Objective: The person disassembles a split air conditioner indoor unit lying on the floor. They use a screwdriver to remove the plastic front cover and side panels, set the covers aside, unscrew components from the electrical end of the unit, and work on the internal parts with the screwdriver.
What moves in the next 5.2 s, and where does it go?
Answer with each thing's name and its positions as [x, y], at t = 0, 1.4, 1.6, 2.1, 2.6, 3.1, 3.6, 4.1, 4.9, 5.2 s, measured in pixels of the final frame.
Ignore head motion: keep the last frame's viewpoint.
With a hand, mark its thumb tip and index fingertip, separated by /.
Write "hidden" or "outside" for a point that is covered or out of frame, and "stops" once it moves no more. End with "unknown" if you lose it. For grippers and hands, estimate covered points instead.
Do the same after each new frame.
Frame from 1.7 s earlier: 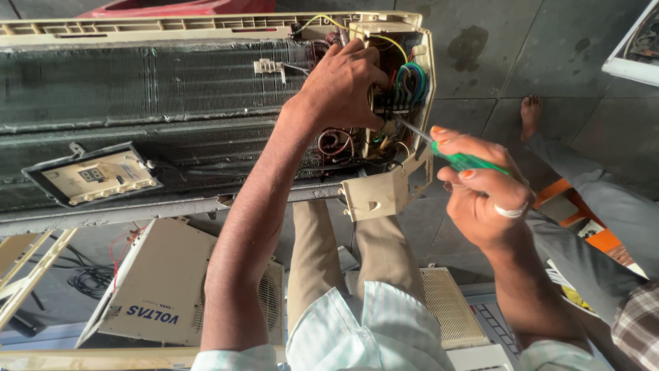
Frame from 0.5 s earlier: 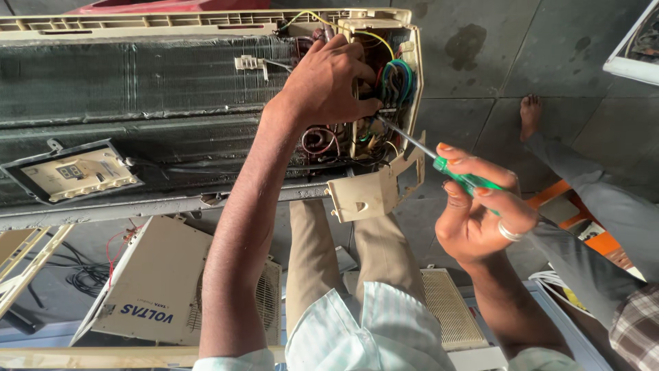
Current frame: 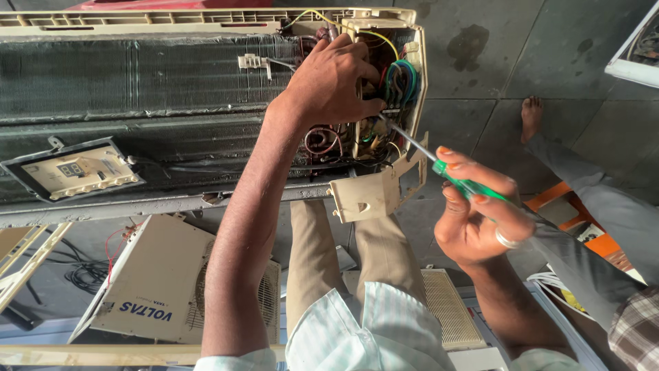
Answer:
green-handled screwdriver: [449, 173] [427, 164] [459, 196] [462, 185] [460, 182] [436, 178] [435, 190] [474, 189] [461, 182] [452, 182]
left hand: [375, 108]/[372, 87] [366, 124]/[373, 84] [368, 126]/[372, 82] [374, 120]/[368, 81] [376, 119]/[368, 80] [374, 136]/[369, 83] [371, 127]/[371, 87] [376, 137]/[371, 82] [378, 127]/[369, 78] [376, 129]/[364, 88]
right hand: [447, 180]/[484, 194] [430, 167]/[444, 175] [465, 205]/[499, 219] [464, 199]/[498, 205] [462, 194]/[494, 200] [439, 194]/[451, 197] [426, 185]/[437, 203] [469, 202]/[512, 213] [458, 192]/[490, 202] [442, 187]/[475, 195]

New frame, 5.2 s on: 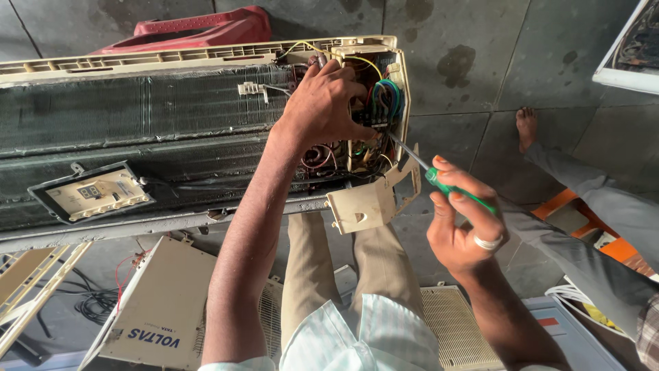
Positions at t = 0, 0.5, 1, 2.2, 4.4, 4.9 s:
green-handled screwdriver: [439, 181] [443, 176] [459, 152] [433, 176] [441, 142] [439, 136]
beige plastic electrical box cover: [367, 203] [367, 203] [367, 203] [369, 204] [383, 126] [381, 121]
left hand: [370, 142]/[357, 105] [365, 147]/[362, 105] [359, 141]/[362, 101] [358, 244]/[339, 226] unknown
right hand: [431, 187]/[459, 191] [441, 178]/[460, 184] [458, 156]/[496, 152] [418, 167]/[423, 147] [410, 125]/[420, 105] [407, 119]/[415, 101]

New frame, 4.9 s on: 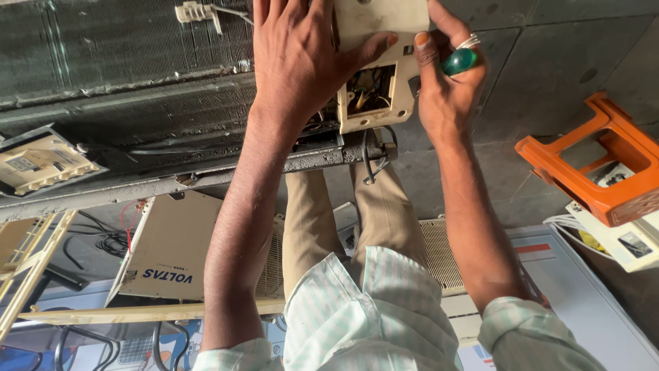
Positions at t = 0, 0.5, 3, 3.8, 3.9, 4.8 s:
green-handled screwdriver: [458, 62] [453, 64] [436, 45] outside outside outside
beige plastic electrical box cover: [379, 43] [378, 41] [368, 33] [372, 32] [371, 29] [363, 24]
right hand: [416, 38]/[429, 10] [418, 42]/[429, 11] [407, 26]/[416, 17] outside outside outside

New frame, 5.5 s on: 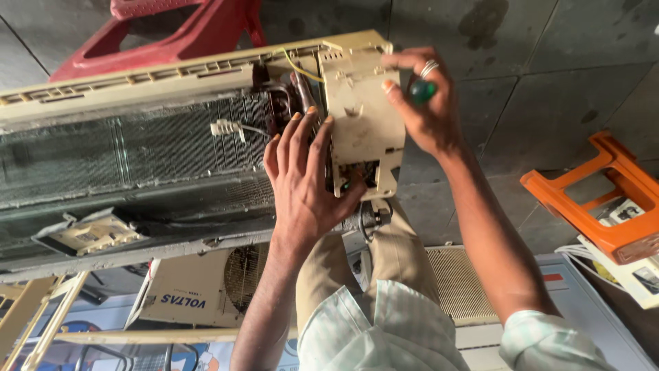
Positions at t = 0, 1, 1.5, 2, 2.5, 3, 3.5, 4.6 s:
green-handled screwdriver: [420, 91] [385, 117] [429, 114] [437, 126] [423, 182] [426, 171] [418, 165] [412, 176]
beige plastic electrical box cover: [366, 118] [358, 108] [366, 111] [370, 119] [383, 122] [389, 116] [383, 113] [371, 127]
left hand: [355, 175]/[326, 122] [351, 176]/[325, 128] [370, 165]/[324, 69] [368, 165]/[330, 97] [357, 211]/[340, 199] [357, 203]/[348, 193] [288, 309]/[285, 300] [286, 273]/[281, 253]
right hand: [386, 87]/[385, 63] [358, 108]/[350, 75] [387, 120]/[400, 73] [421, 111]/[412, 112] [386, 178]/[413, 165] [395, 160]/[420, 161] [385, 162]/[405, 146] [377, 172]/[399, 155]

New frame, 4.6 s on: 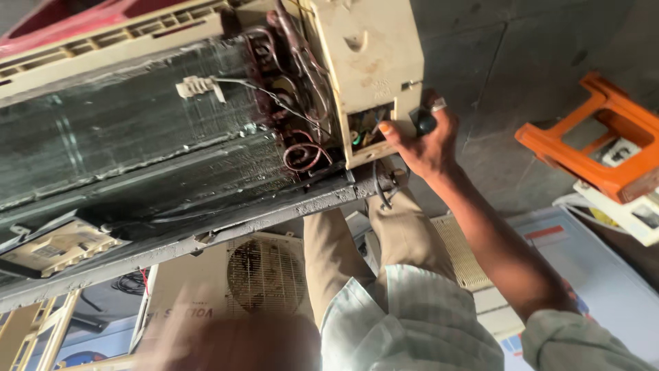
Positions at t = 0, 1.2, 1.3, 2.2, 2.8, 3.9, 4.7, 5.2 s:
green-handled screwdriver: [424, 123] [424, 115] [424, 115] [424, 96] [423, 98] [445, 129] [404, 182] [435, 141]
black and beige display module: [57, 245] [57, 245] [57, 245] [70, 234] [237, 197] [159, 227] [280, 304] [213, 266]
dark grey cable: [378, 185] [378, 185] [378, 185] [378, 185] [378, 185] [378, 185] [384, 169] [388, 184]
left hand: [297, 254]/[289, 232] [336, 136]/[320, 103] [336, 125]/[319, 98] [122, 231]/[16, 215] [282, 195]/[197, 158] [208, 217]/[114, 222] [311, 300]/[274, 245] [149, 271]/[225, 232]
right hand: [383, 125]/[405, 102] [384, 116]/[405, 96] [384, 117]/[405, 97] [382, 99]/[404, 70] [380, 102]/[399, 83] [414, 114]/[422, 106] [379, 184]/[388, 166] [406, 141]/[405, 138]

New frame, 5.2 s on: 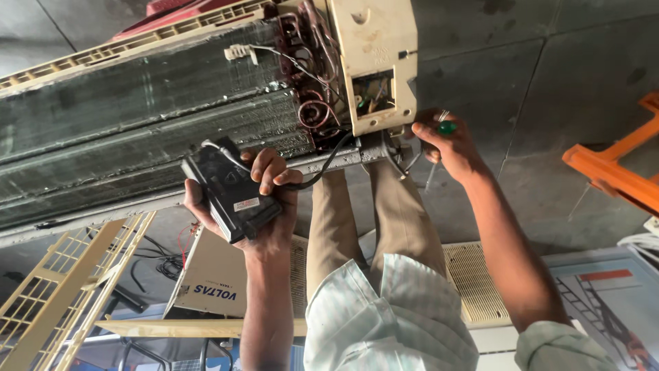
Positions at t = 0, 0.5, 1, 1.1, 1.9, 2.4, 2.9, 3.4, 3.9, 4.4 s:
green-handled screwdriver: [445, 129] [463, 132] [561, 105] [563, 114] [451, 172] [450, 178] [458, 140] [460, 127] [481, 138] [468, 120]
black and beige display module: [233, 191] [304, 215] [460, 257] [468, 220] hidden hidden hidden hidden hidden hidden
dark grey cable: [396, 165] [431, 179] [489, 138] [479, 136] [438, 126] [422, 122] [423, 94] [422, 97] hidden hidden
left hand: [186, 186]/[244, 164] [262, 199]/[316, 193] [485, 298]/[468, 244] [486, 254]/[455, 217] [429, 133]/[440, 121] [465, 132]/[429, 134] [463, 111]/[466, 109] [450, 96]/[452, 91] [457, 128]/[449, 115] [345, 185]/[341, 176]
right hand: [417, 127]/[417, 127] [435, 143]/[431, 141] [545, 83]/[551, 82] [541, 95]/[539, 95] [443, 173]/[443, 164] [450, 175]/[435, 167] [443, 126]/[450, 116] [435, 113]/[432, 106] [450, 123]/[444, 118] [439, 127]/[433, 114]

